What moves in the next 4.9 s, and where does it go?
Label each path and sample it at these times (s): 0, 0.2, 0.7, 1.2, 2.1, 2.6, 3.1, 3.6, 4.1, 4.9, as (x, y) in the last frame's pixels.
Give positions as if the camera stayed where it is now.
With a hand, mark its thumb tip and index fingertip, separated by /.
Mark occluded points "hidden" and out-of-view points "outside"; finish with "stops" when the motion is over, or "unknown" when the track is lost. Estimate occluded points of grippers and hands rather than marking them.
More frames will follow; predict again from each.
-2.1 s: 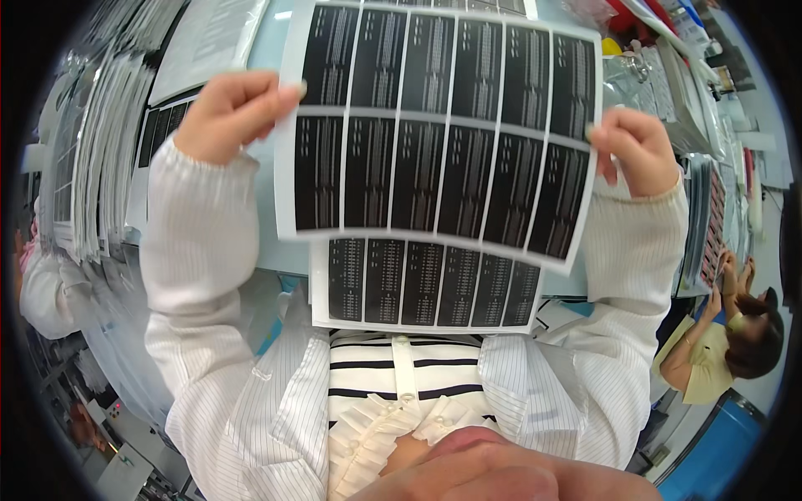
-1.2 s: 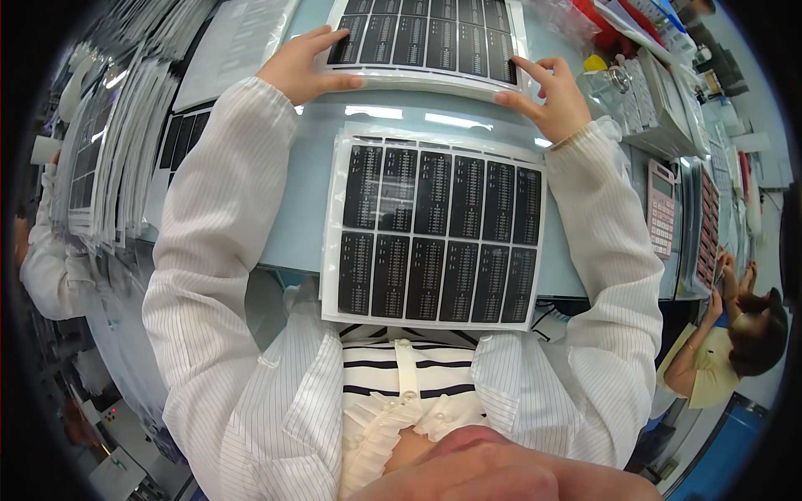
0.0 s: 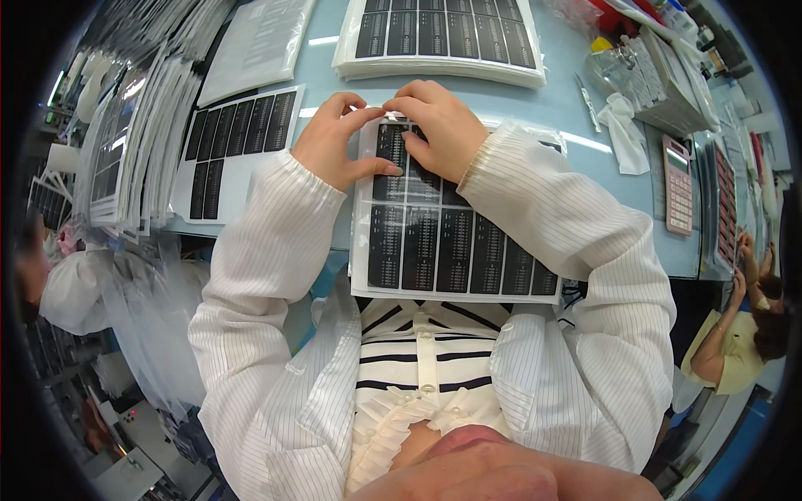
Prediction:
sheet of black printed labels: (451, 219) (451, 219) (451, 219) (451, 219) (456, 215) (469, 200) (457, 186) (454, 209) stops
clear plastic protective film: (451, 219) (451, 219) (451, 219) (451, 217) (446, 209) (498, 236) (613, 334) (532, 344) (183, 303) (150, 313)
left hand: (388, 174)/(380, 116) (388, 171)/(378, 114) (390, 174)/(374, 119) (384, 170)/(372, 123) (381, 120)/(371, 135) (374, 120)/(363, 128) (370, 117)/(345, 131) (371, 197)/(359, 163) (200, 310)/(188, 282) (103, 348)/(105, 349)
right hand: (414, 132)/(394, 111) (409, 132)/(387, 106) (407, 133)/(386, 105) (406, 130)/(383, 107) (458, 185)/(457, 181) (574, 291)/(570, 295) (671, 358)/(675, 352) unknown

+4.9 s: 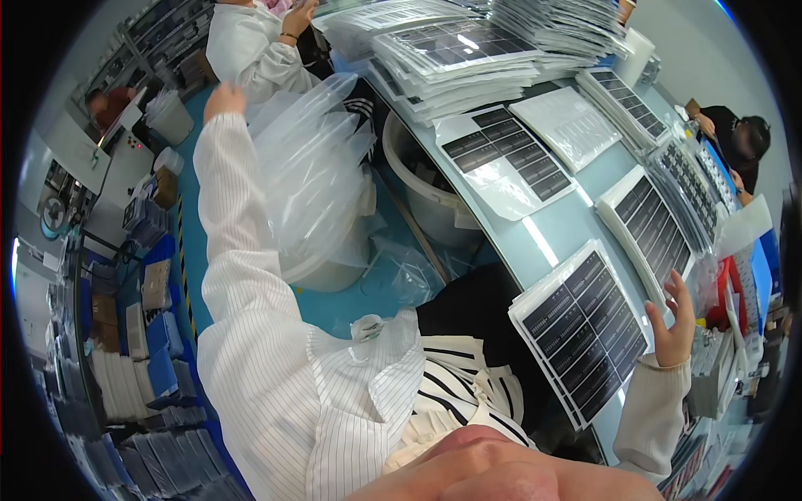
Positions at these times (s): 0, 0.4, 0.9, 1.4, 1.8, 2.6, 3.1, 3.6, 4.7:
sheet of black printed labels: (584, 328) (584, 328) (584, 328) (584, 328) (584, 328) (565, 293) (561, 291) (527, 152) (597, 323)
stack of black label sheets: (382, 18) (319, 9) (365, 38) (609, 219) (625, 298) (640, 358) (651, 381) (651, 335) (549, 375)
left hand: (239, 85)/(234, 88) (271, 16)/(323, 1) (340, 86)/(347, 79) (566, 285)/(575, 260) (552, 297)/(571, 266) (555, 252)/(556, 250) (538, 229)/(539, 231) (456, 64)/(471, 59) (590, 263)/(586, 265)
right hand: (652, 305)/(674, 272) (661, 319)/(674, 294) (653, 343)/(658, 323) (646, 293)/(642, 278) (660, 354)/(662, 338) (670, 402)/(664, 382) (681, 438)/(672, 421) (687, 384)/(674, 365) (652, 376)/(648, 371)

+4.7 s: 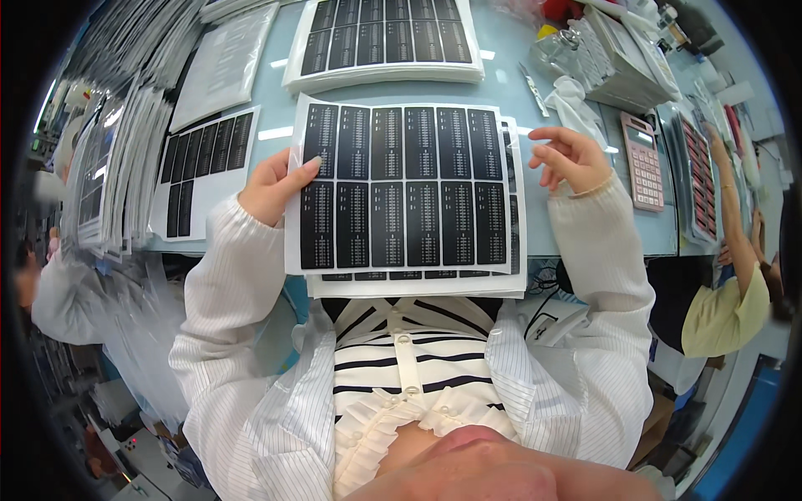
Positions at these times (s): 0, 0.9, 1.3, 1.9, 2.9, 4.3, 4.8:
sheet of black printed labels: (403, 182) (431, 167) (429, 155) (429, 166) (430, 167) (420, 168) (414, 168)
left hand: (316, 162)/(328, 157) (310, 161)/(310, 185) (283, 154)/(294, 167) (288, 162)/(282, 185) (287, 165)/(280, 189) (273, 165)/(281, 178) (268, 166)/(275, 178)
right hand: (540, 147)/(532, 140) (548, 150)/(555, 161) (571, 152)/(568, 156) (562, 154)/(564, 161) (561, 155)/(565, 163) (556, 161)/(557, 164) (551, 161)/(557, 165)

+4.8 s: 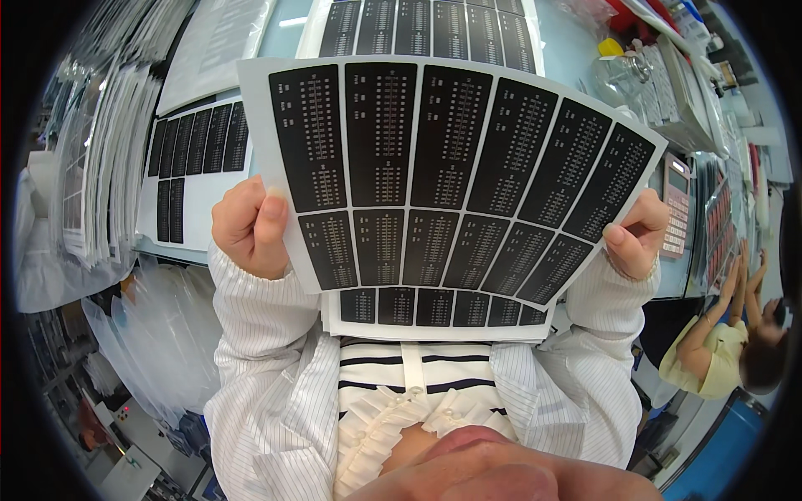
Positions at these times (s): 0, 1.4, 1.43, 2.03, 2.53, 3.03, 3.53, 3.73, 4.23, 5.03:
left hand: (277, 196)/(285, 204) (263, 197)/(280, 195) (261, 197)/(280, 194) (255, 196)/(274, 191) (251, 197)/(273, 195) (243, 199)/(265, 189) (245, 195)/(261, 206) (242, 195)/(266, 197) (272, 168)/(281, 199) (269, 178)/(275, 207)
right hand: (610, 232)/(612, 232) (604, 232)/(607, 233) (603, 232)/(606, 233) (602, 232)/(604, 234) (598, 232)/(603, 234) (600, 234)/(606, 237) (600, 227)/(604, 234) (602, 224)/(605, 232) (587, 200)/(583, 215) (582, 218)/(586, 232)

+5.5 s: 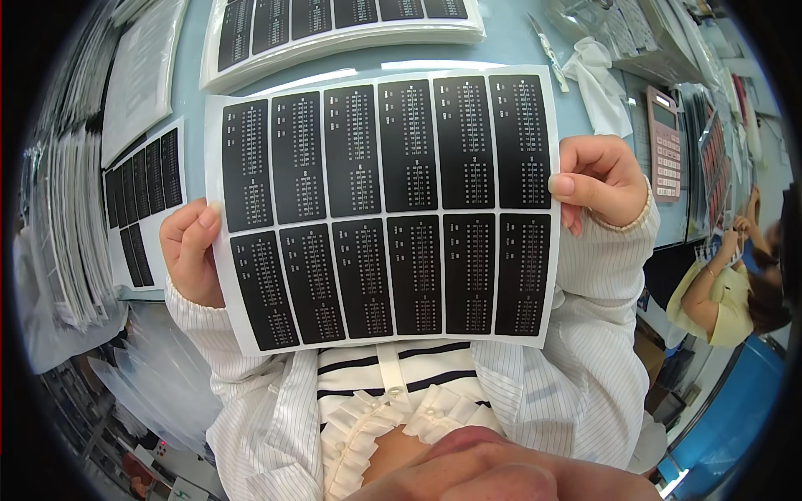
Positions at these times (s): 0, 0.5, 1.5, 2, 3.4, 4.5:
sheet of black printed labels: (385, 215) (388, 217) (393, 188) (400, 170) (351, 65) (354, 48)
left hand: (204, 211)/(221, 235) (208, 208)/(224, 233) (245, 205)/(250, 233) (266, 256)/(258, 262) (200, 202)/(201, 205) (169, 208)/(180, 205)
right hand: (559, 179)/(565, 196) (564, 179)/(571, 199) (545, 151)/(544, 161) (549, 147)/(546, 162) (623, 91)/(606, 68) unknown

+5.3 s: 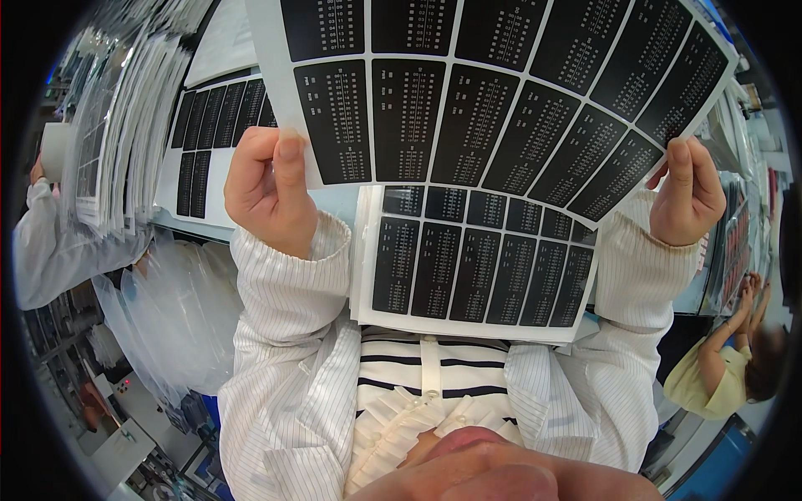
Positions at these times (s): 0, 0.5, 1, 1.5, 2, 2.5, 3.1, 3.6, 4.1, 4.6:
sheet of black printed labels: (523, 76) (522, 77) (519, 77) (516, 75) (514, 75) (515, 75) (504, 73) (506, 76) (500, 140) (495, 163)
left hand: (290, 137)/(296, 143) (290, 138)/(296, 145) (287, 138)/(294, 144) (285, 138)/(291, 146) (280, 135)/(291, 147) (279, 134)/(290, 146) (269, 138)/(283, 141) (272, 139)/(286, 141) (313, 163)/(315, 180) (349, 165)/(344, 185)
right hand: (678, 151)/(669, 132) (680, 154)/(670, 130) (676, 151)/(669, 135) (677, 150)/(668, 132) (675, 150)/(666, 134) (672, 150)/(667, 136) (670, 153)/(659, 135) (666, 153)/(658, 135) (621, 155)/(610, 154) (594, 186)/(588, 186)

